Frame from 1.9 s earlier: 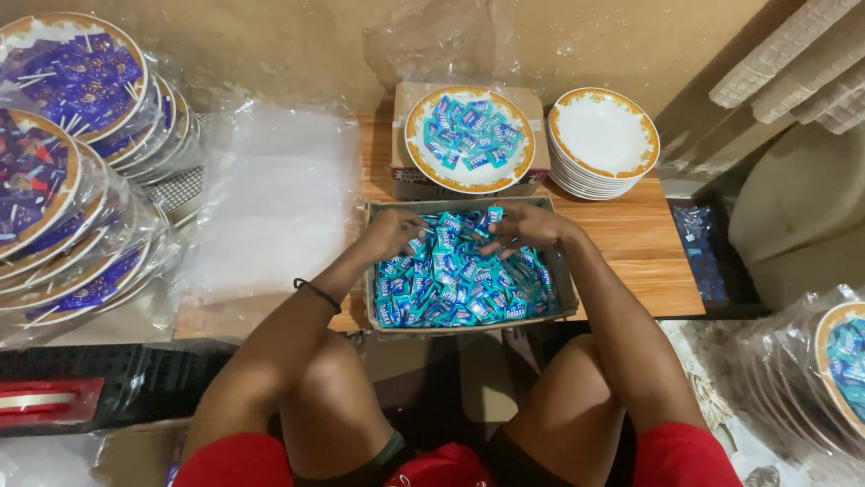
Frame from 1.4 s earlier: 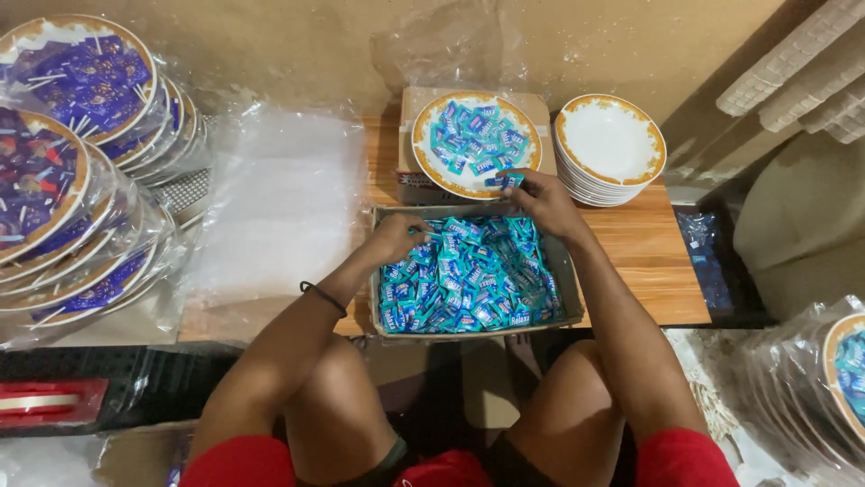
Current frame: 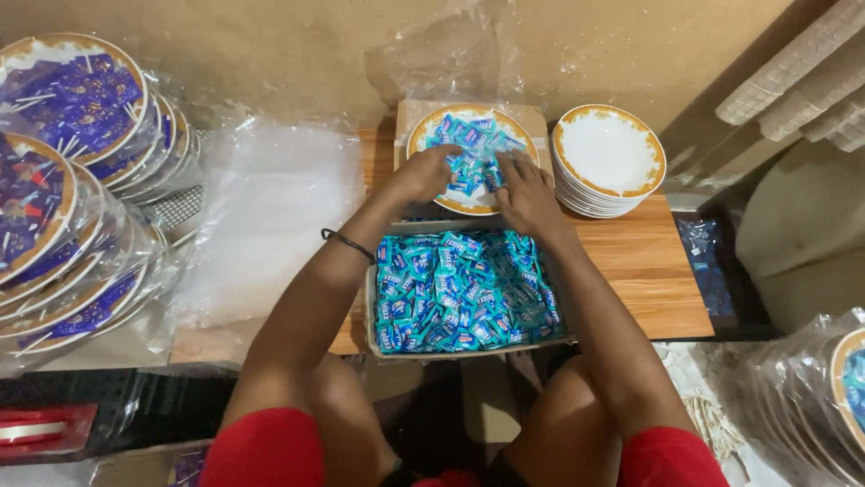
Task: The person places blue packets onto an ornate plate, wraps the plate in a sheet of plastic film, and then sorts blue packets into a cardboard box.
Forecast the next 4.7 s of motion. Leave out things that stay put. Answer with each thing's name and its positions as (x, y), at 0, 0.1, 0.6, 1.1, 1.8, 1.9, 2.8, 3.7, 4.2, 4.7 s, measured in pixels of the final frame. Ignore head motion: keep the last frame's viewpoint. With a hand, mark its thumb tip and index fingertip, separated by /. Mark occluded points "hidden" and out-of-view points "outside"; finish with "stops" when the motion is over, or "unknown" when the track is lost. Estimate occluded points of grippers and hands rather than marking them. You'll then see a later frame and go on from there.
bunch of blue candy packets: hidden hidden hidden hidden hidden hidden (498, 236) (515, 213) (512, 178) (489, 186)
left hand: (448, 177)/(463, 156) (452, 167)/(463, 147) (479, 195)/(472, 195) (470, 196)/(463, 167) (459, 311)/(437, 258) (452, 292)/(438, 255) (429, 250)/(431, 241) (428, 251)/(417, 263) (430, 253)/(415, 265) (432, 255)/(424, 259)
right hand: (502, 190)/(496, 155) (503, 191)/(498, 153) (497, 200)/(486, 187) (491, 195)/(493, 172) (469, 299)/(479, 261) (474, 289)/(472, 254) (495, 243)/(493, 240) (507, 218)/(497, 214) (518, 190)/(505, 171) (492, 200)/(483, 196)

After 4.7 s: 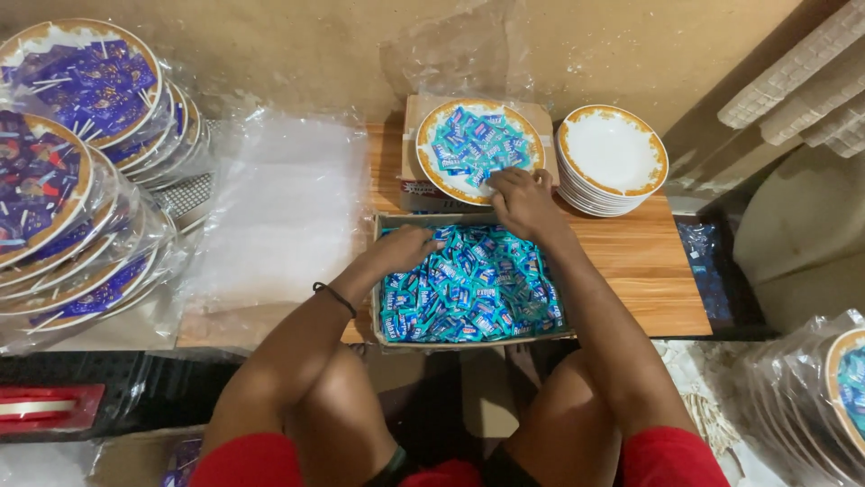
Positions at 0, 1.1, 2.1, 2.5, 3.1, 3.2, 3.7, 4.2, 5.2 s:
bunch of blue candy packets: (438, 238) (477, 170) (458, 172) (458, 172) (458, 172) (458, 172) (458, 172) (458, 172) hidden
bunch of blue candy packets: hidden hidden hidden hidden (496, 240) (493, 244) (503, 230) (519, 186) (497, 161)
bunch of blue candy packets: hidden hidden hidden hidden hidden hidden (426, 236) (428, 239) (439, 221)
left hand: (438, 244)/(429, 249) (483, 198)/(471, 177) (446, 261)/(429, 245) (449, 283)/(446, 247) (429, 237)/(438, 244) (427, 240)/(436, 246) (420, 246)/(431, 238) (427, 245)/(431, 240) (425, 215)/(443, 213)
right hand: (497, 190)/(488, 187) (500, 199)/(500, 184) (499, 273)/(519, 272) (469, 278)/(462, 253) (498, 237)/(482, 233) (495, 239)/(482, 233) (500, 237)/(499, 243) (519, 196)/(506, 180) (498, 175)/(498, 142)

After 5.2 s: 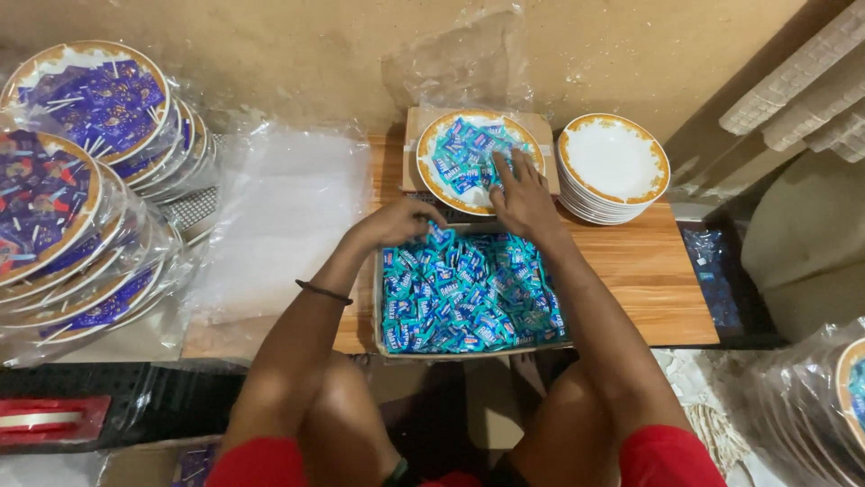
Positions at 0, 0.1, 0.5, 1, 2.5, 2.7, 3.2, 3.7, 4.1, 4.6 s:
bunch of blue candy packets: (438, 234) (453, 199) (471, 176) (467, 177) hidden hidden hidden hidden hidden hidden
bunch of blue candy packets: hidden hidden hidden hidden hidden (502, 245) (501, 233) (520, 192) (509, 186) (487, 183)
left hand: (424, 229)/(442, 226) (440, 203)/(455, 192) (468, 207)/(470, 186) (468, 213)/(464, 180) (447, 265)/(439, 247) (445, 267)/(439, 248) (440, 259)/(436, 241) (434, 264)/(435, 258) (421, 260)/(435, 251) (425, 260)/(433, 256)
right hand: (495, 187)/(495, 155) (495, 186)/(496, 152) (492, 196)/(481, 180) (508, 199)/(501, 176) (499, 259)/(497, 255) (499, 251)/(499, 252) (500, 247)/(504, 254) (516, 199)/(517, 186) (516, 203)/(509, 183) (475, 203)/(474, 188)

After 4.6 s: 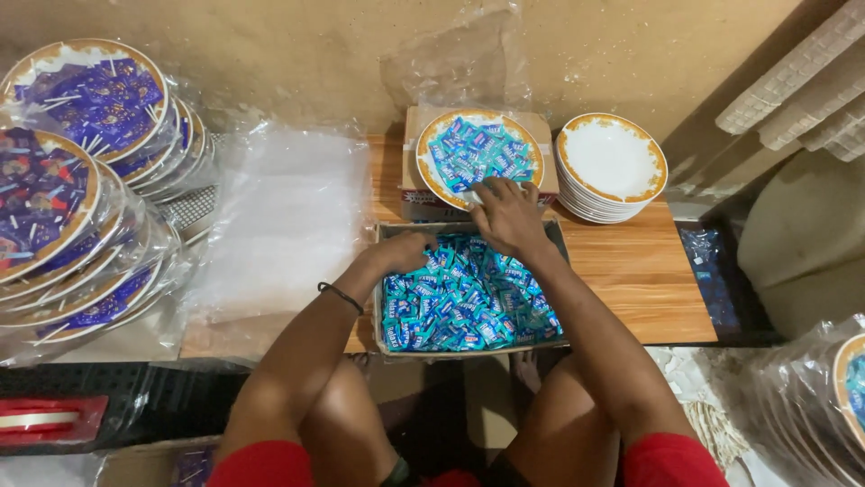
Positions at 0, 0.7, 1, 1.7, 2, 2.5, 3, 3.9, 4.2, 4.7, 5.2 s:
blue candy packet: (431, 252) (426, 251) (428, 249) (430, 242) (461, 210) (471, 184) (471, 182) hidden hidden hidden hidden
left hand: (425, 260)/(432, 256) (422, 258)/(429, 251) (422, 253)/(429, 249) (422, 245)/(430, 236) (453, 213)/(458, 197) (477, 212)/(472, 189) (485, 203)/(473, 184) (424, 259)/(412, 254) (455, 298)/(441, 251) (437, 273)/(437, 250) (431, 253)/(437, 246)
right hand: (475, 203)/(473, 187) (491, 189)/(489, 176) (478, 214)/(472, 202) (509, 202)/(508, 172) (511, 200)/(513, 170) (503, 201)/(503, 180) (501, 198)/(502, 185) (502, 264)/(514, 254) (473, 291)/(482, 258) (491, 265)/(484, 259) (504, 243)/(501, 244)

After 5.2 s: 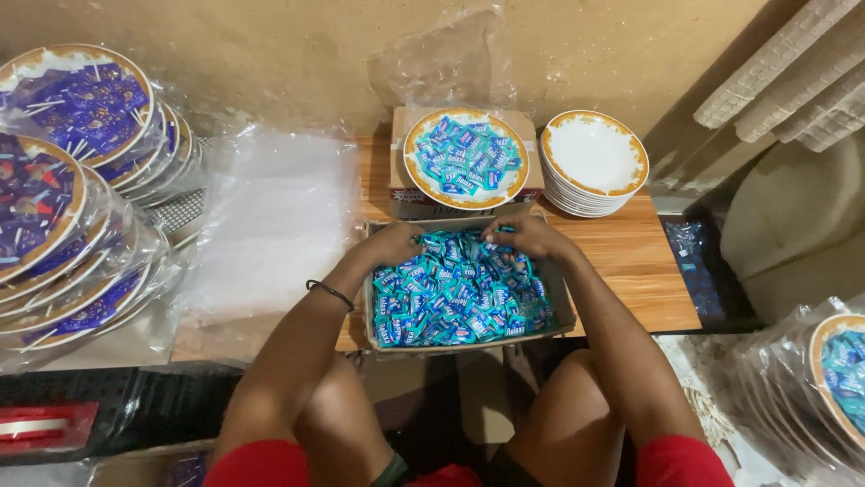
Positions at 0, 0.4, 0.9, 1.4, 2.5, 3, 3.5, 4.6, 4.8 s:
bunch of blue candy packets: (501, 231) (494, 220) (504, 173) (507, 173) (487, 172) hidden hidden hidden hidden
bunch of blue candy packets: (420, 239) (426, 241) (429, 244) (427, 243) (455, 179) (453, 177) hidden hidden hidden
left hand: (421, 249)/(426, 242) (422, 242)/(422, 245) (422, 246)/(422, 251) (421, 248)/(423, 246) (460, 204)/(455, 187) (457, 210)/(454, 179) (425, 294)/(403, 287) (424, 243)/(426, 235) (426, 244)/(429, 235)
right hand: (492, 237)/(489, 239) (503, 217)/(495, 212) (514, 188)/(494, 157) (521, 179)/(507, 163) (483, 199)/(479, 183) (499, 196)/(491, 175) (495, 282)/(496, 263) (483, 246)/(481, 241) (488, 242)/(483, 240)

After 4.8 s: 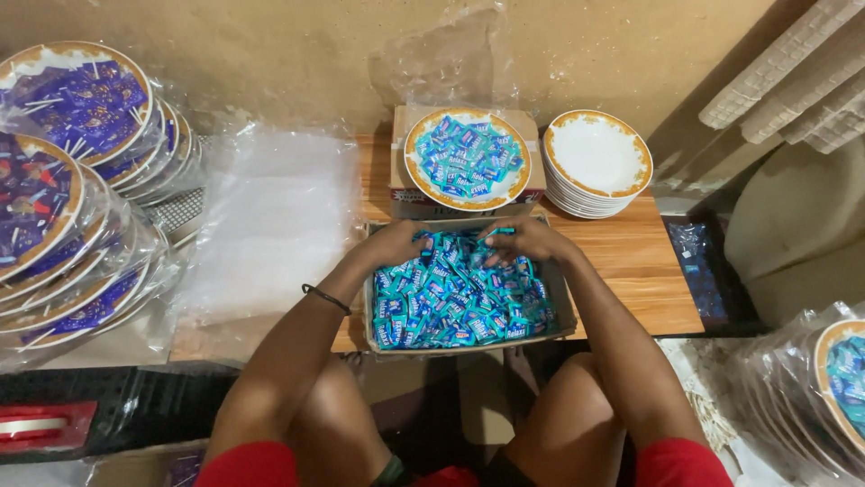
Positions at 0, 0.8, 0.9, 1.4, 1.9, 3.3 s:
bunch of blue candy packets: (497, 234) (501, 231) (491, 239) (499, 230) (512, 178) (455, 178)
right hand: (489, 241)/(485, 239) (496, 238)/(489, 233) (496, 238)/(487, 234) (503, 232)/(488, 224) (505, 185)/(498, 170) (452, 206)/(436, 194)

